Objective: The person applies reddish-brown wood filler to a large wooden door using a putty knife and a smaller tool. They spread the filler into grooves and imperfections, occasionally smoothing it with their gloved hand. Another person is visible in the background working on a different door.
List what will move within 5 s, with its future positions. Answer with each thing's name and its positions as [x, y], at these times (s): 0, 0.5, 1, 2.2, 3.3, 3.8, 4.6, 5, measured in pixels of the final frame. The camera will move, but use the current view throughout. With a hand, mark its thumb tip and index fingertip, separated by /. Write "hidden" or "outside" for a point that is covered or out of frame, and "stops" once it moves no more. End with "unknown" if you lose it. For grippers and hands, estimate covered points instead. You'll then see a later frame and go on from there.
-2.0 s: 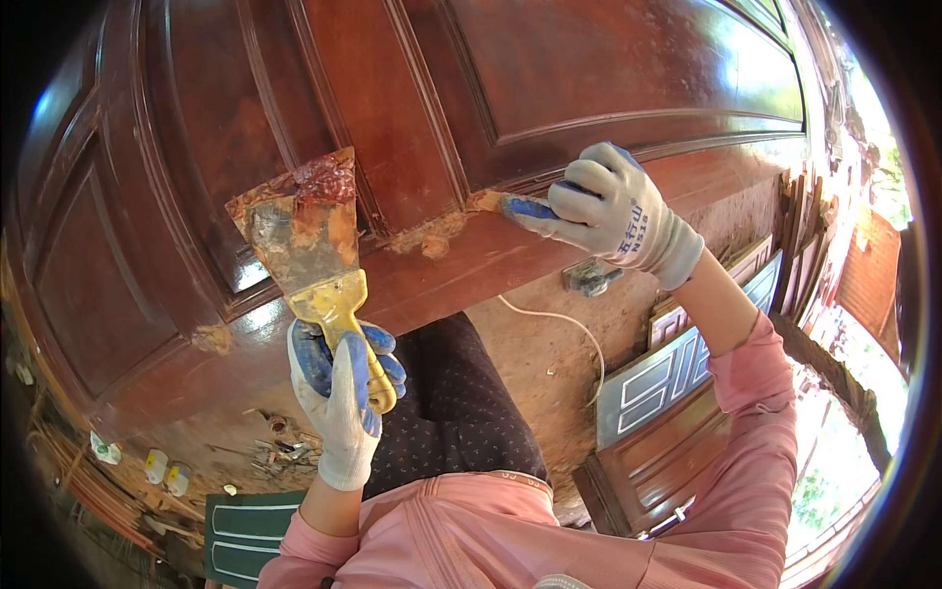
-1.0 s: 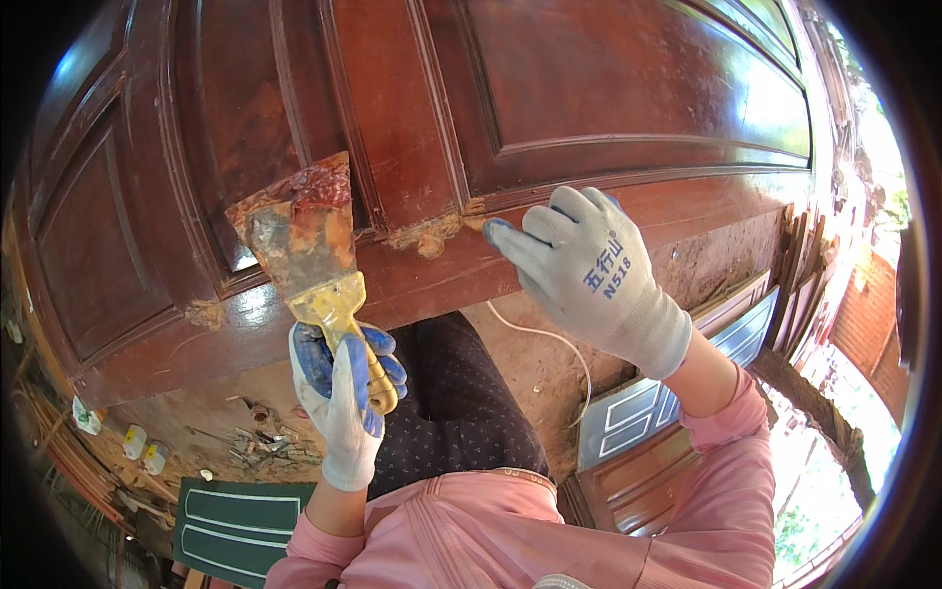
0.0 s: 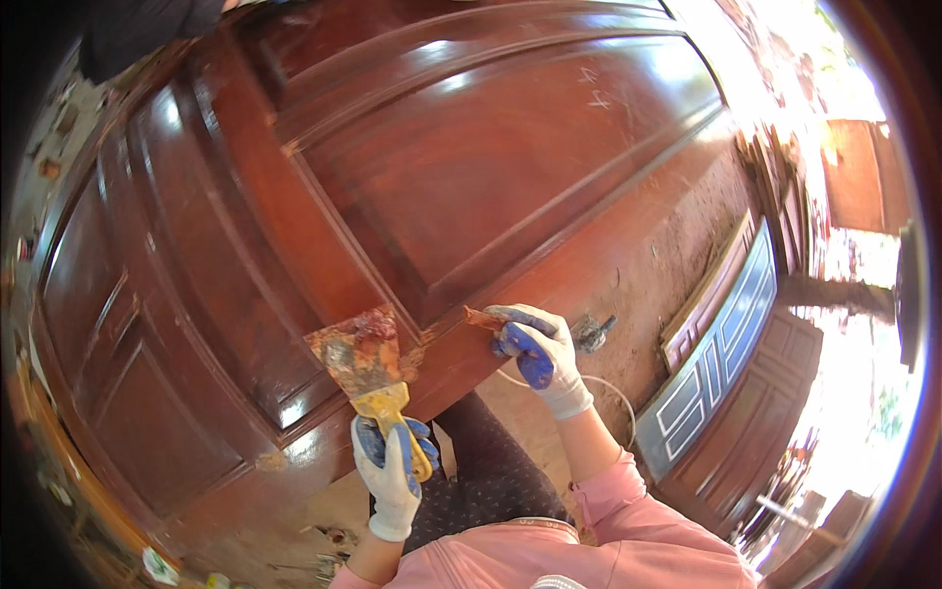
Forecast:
wide putty knife with yellow handle: [374, 383] [367, 376] [341, 318] [325, 288] [333, 192] stops
small narrow filler scraper: [490, 320] [517, 358] [534, 366] [462, 155] [407, 94] [393, 91] [407, 93] [412, 84]
left hand: [393, 423]/[388, 416] [385, 421]/[377, 409] [365, 351]/[361, 345] [344, 315]/[330, 303] [353, 216]/[339, 207] stops
right hand: [509, 328]/[490, 310] [535, 370]/[516, 350] [544, 378]/[532, 359] [471, 169]/[467, 156] [419, 119]/[410, 92] [408, 110]/[394, 86] [422, 116]/[410, 87] [422, 103]/[416, 80]

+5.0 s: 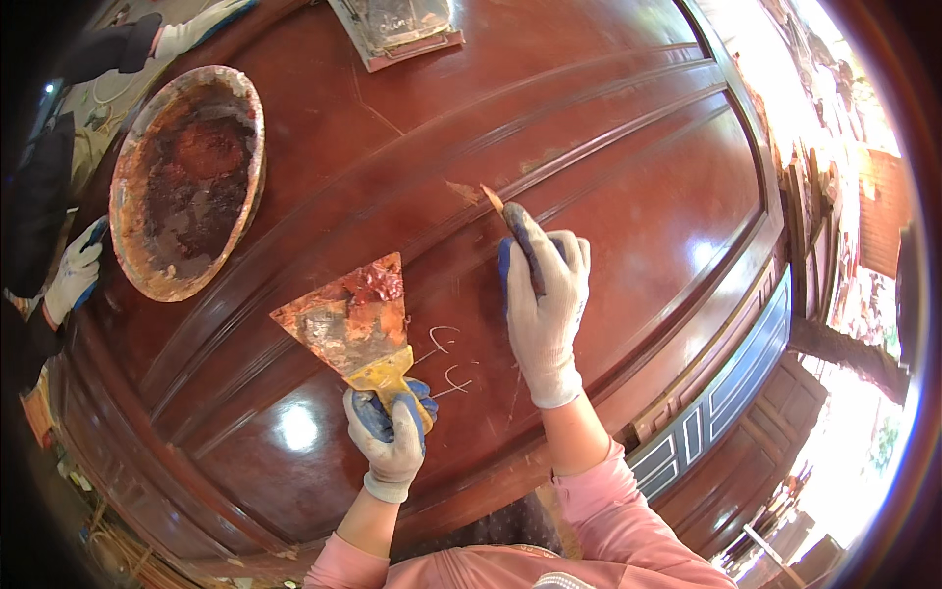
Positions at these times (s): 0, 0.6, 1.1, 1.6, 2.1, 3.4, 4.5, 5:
wide putty knife with yellow handle: [369, 349] [377, 356] [382, 359] [382, 357] [386, 359] [364, 333] [329, 337] [327, 341]
small narrow filler scraper: [503, 211] [406, 138] [407, 133] [392, 132] [369, 121] [619, 280] [538, 172] [548, 162]
left hand: [399, 398]/[377, 374] [404, 405]/[366, 368] [411, 408]/[379, 374] [411, 404]/[383, 373] [414, 406]/[384, 374] [392, 384]/[372, 361] [360, 377]/[352, 364] [360, 379]/[348, 365]
right hand: [515, 248]/[513, 209] [422, 169]/[411, 139] [427, 172]/[414, 137] [405, 161]/[395, 134] [388, 145]/[380, 122] [625, 304]/[622, 278] [570, 187]/[544, 176] [583, 167]/[550, 162]

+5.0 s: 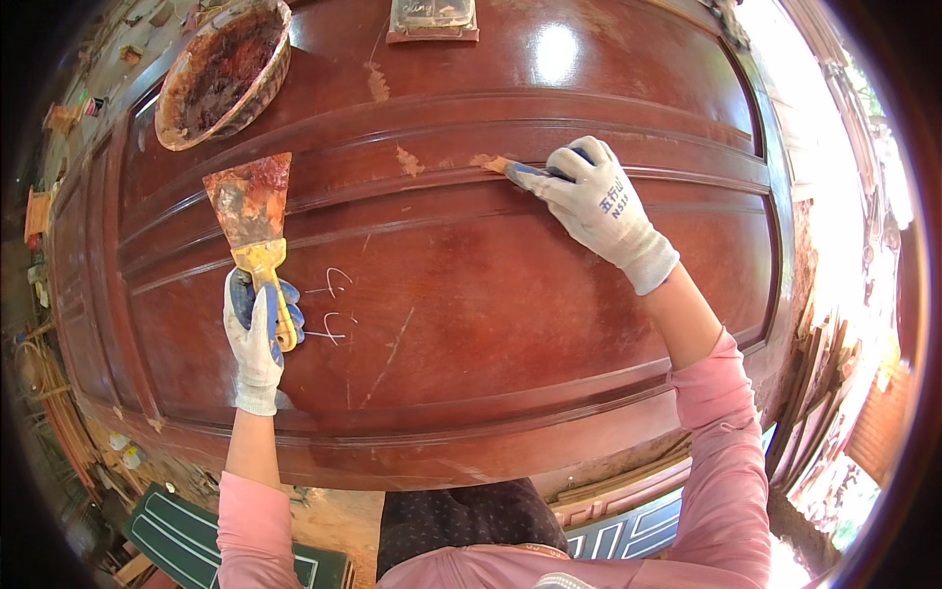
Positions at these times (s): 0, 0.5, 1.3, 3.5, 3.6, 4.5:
wide putty knife with yellow handle: [258, 240] [254, 242] [255, 242] [280, 250] [281, 249] [410, 383]
small narrow filler scraper: [512, 169] [531, 167] [528, 177] [525, 187] [513, 188] [493, 328]
left hand: [264, 283]/[265, 271] [264, 287]/[261, 272] [265, 285]/[266, 275] [281, 301]/[278, 278] [283, 301]/[279, 277] [437, 443]/[425, 413]
right hand: [550, 189]/[511, 168] [567, 193]/[532, 168] [536, 211]/[530, 172] [498, 230]/[519, 178] [492, 232]/[508, 180] [505, 360]/[502, 320]

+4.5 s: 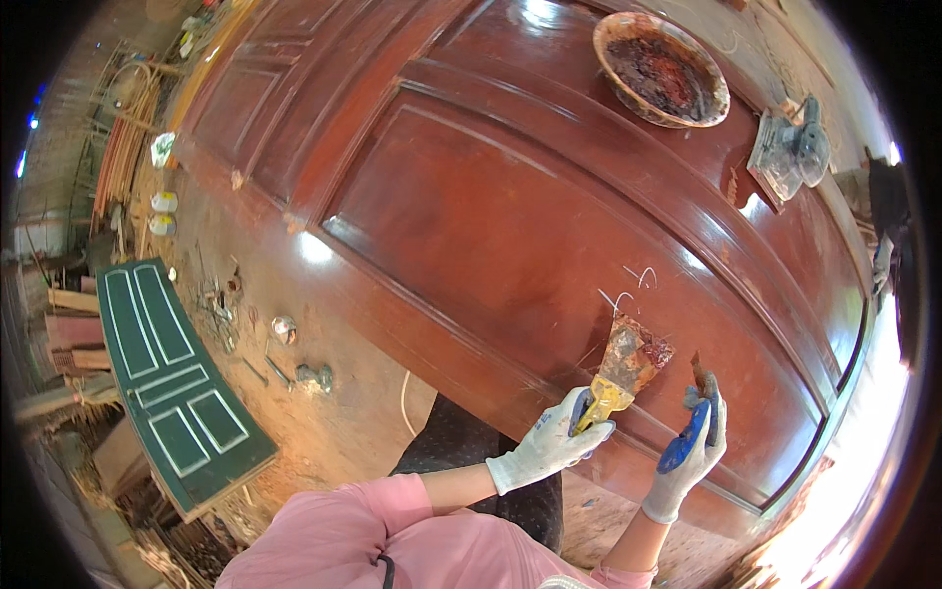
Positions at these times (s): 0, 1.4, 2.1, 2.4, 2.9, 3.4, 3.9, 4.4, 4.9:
wide putty knife with yellow handle: [618, 378] [563, 441] [326, 386] [315, 381] [402, 399] [539, 461] [565, 474] [488, 434] [404, 366]
small narrow filler scraper: [702, 380] [597, 473] [551, 463] [532, 459] [504, 451] [575, 486] [599, 491] [595, 489] [549, 461]
left hand: [608, 431]/[605, 405] [540, 489]/[541, 465] [343, 419]/[343, 412] [333, 414]/[334, 407] [404, 438]/[403, 431] [516, 499]/[522, 475] [544, 510]/[549, 488] [485, 471]/[480, 459] [387, 401]/[388, 390]
right hand: [700, 402]/[705, 379] [598, 496]/[605, 474] [402, 385]/[413, 380] [413, 391]/[425, 386] [512, 472]/[517, 458] [567, 512]/[585, 496] [589, 512]/[606, 495] [599, 509]/[600, 488] [543, 479]/[555, 469]

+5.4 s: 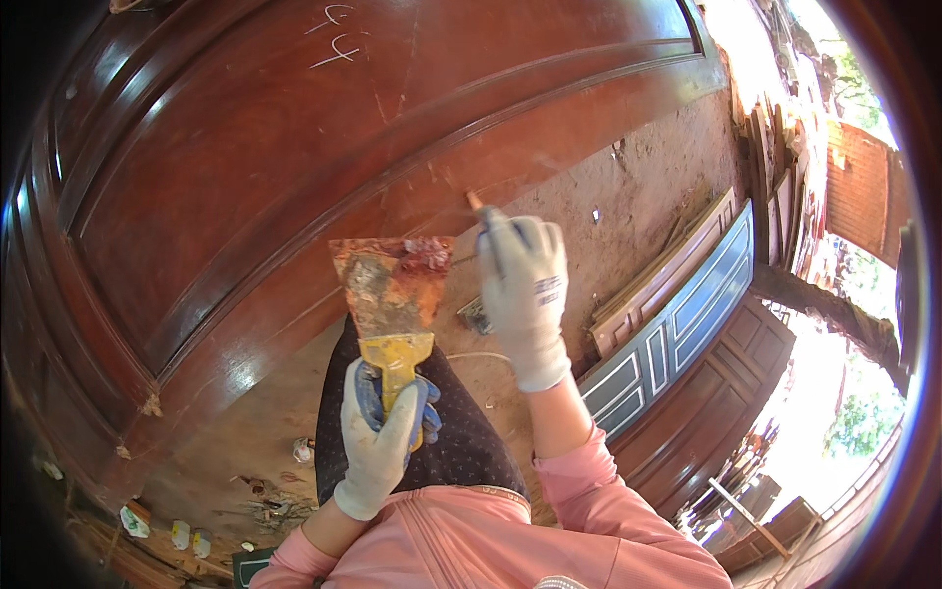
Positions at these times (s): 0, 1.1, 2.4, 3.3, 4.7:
wide putty knife with yellow handle: [395, 328] [286, 353] [291, 342] stops
small narrow filler scraper: [481, 211] [402, 268] [474, 259] [409, 290] [405, 295]
left hand: [411, 388]/[400, 361] [322, 393]/[316, 385] [321, 383]/[312, 376] [327, 383]/[318, 375] [326, 379]/[322, 370]
right hand: [488, 241]/[489, 209] [425, 306]/[403, 266] [466, 298]/[468, 257] [416, 325]/[408, 289] [423, 327]/[406, 290]

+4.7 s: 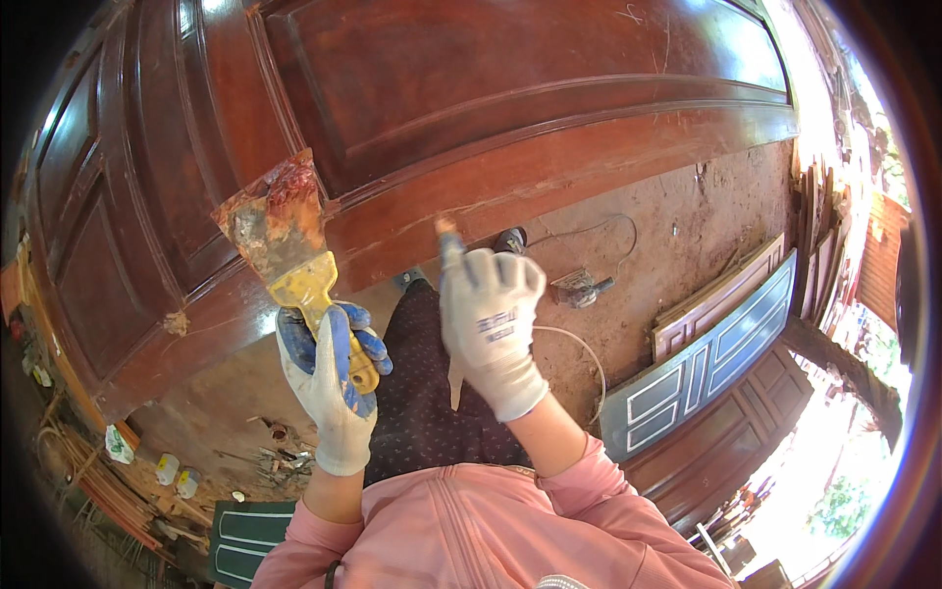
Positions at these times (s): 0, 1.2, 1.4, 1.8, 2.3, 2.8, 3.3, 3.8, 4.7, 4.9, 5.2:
wide putty knife with yellow handle: [294, 261] [289, 264] [291, 263] [290, 263] [274, 271] [311, 287] [476, 204] [677, 168] [742, 105] [743, 98] [743, 97]
small narrow filler scraper: [447, 234] [466, 228] [477, 225] [419, 247] [430, 234] [406, 249] [544, 148] [716, 167] [784, 147] [776, 133] [766, 124]
left hand: [326, 312]/[325, 302] [324, 314]/[317, 298] [325, 313]/[318, 297] [323, 313]/[318, 301] [318, 316]/[306, 304] [350, 329]/[339, 317] [502, 272]/[485, 246] [685, 210]/[675, 193] [750, 128]/[744, 124] [751, 119]/[746, 115] [752, 117]/[747, 114]
right hand: [462, 278]/[450, 227] [494, 263]/[481, 221] [492, 272]/[472, 224] [450, 286]/[429, 240] [449, 286]/[424, 246] [444, 277]/[421, 240] [570, 203]/[564, 147] [719, 198]/[721, 170] [785, 156]/[783, 145] [778, 143]/[778, 131] [771, 142]/[770, 124]

